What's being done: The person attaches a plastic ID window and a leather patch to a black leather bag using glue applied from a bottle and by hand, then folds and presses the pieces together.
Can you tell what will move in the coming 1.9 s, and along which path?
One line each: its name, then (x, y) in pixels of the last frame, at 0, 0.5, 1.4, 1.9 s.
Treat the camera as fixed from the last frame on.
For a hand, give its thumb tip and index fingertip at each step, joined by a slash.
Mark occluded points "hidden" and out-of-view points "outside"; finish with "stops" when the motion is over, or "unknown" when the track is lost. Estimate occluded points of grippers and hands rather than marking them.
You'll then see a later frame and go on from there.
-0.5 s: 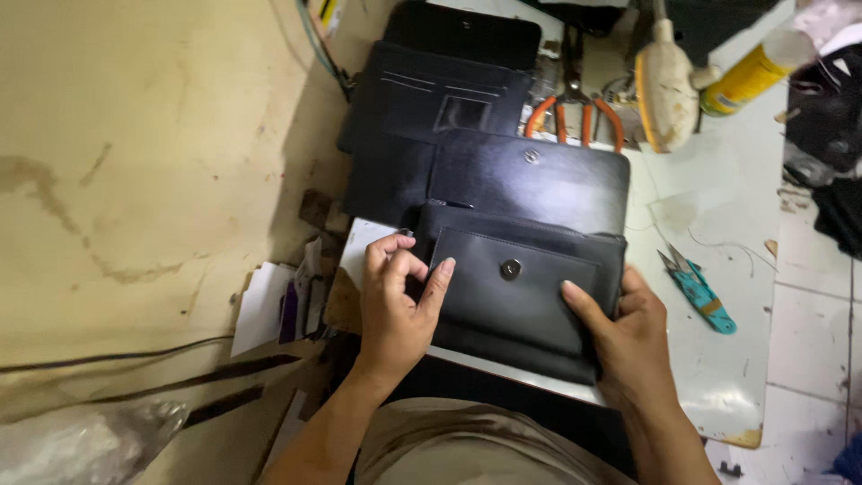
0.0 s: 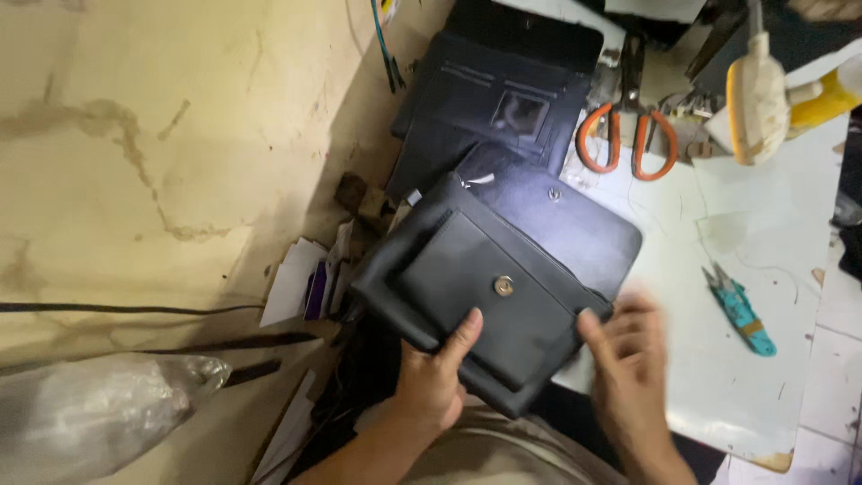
black leather bag with snap flap: (496, 276) (459, 305) (477, 328) (512, 289)
left hand: (477, 319)/(447, 281) (432, 333)/(417, 279) (436, 367)/(430, 315) (487, 301)/(455, 289)
right hand: (584, 319)/(621, 293) (627, 348)/(627, 316) (626, 283)/(613, 254) (595, 355)/(593, 284)

